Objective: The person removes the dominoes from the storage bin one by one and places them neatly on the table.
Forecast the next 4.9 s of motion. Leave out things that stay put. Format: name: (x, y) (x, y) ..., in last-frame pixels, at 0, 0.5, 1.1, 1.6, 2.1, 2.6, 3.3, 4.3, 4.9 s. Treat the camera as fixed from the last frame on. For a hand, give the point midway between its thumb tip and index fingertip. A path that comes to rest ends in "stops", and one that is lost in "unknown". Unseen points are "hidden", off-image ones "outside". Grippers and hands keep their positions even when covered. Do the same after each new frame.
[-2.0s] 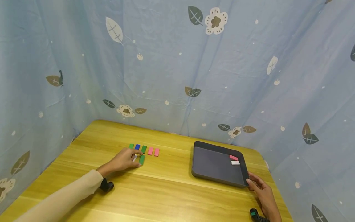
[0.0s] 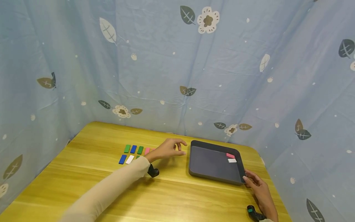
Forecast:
left hand: (185, 150) (199, 151) (214, 155) (219, 159) (222, 161) (225, 162) (230, 163) (233, 168) (231, 169)

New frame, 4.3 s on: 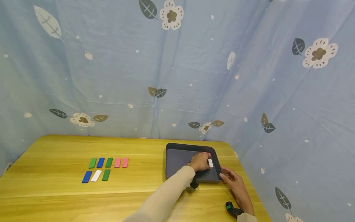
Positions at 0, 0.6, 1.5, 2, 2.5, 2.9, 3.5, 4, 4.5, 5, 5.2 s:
white domino: (211, 163) (209, 163) (200, 160) (186, 160) (173, 162) (162, 164) (146, 166) (129, 170) (117, 174) (113, 175) (113, 175)
left hand: (209, 165) (207, 167) (200, 162) (185, 161) (173, 164) (161, 166) (146, 168) (128, 171) (116, 176) (112, 176) (112, 176)

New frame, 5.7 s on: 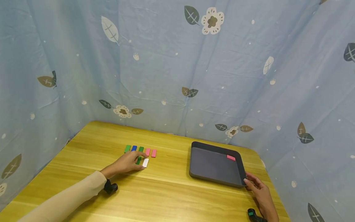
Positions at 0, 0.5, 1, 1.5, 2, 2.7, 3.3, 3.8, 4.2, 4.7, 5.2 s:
pink domino: (231, 158) (231, 158) (231, 158) (231, 158) (231, 158) (231, 158) (231, 158) (234, 158) (233, 161) (233, 161) (234, 169)
left hand: (144, 163) (153, 157) (174, 154) (196, 154) (210, 155) (225, 160) (229, 162) (231, 163) (230, 164) (231, 162) (232, 169)

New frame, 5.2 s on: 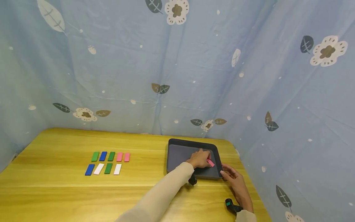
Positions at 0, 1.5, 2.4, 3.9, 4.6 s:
pink domino: (211, 163) (210, 166) (201, 160) (159, 162) (140, 167)
left hand: (209, 163) (210, 167) (200, 161) (159, 163) (140, 167)

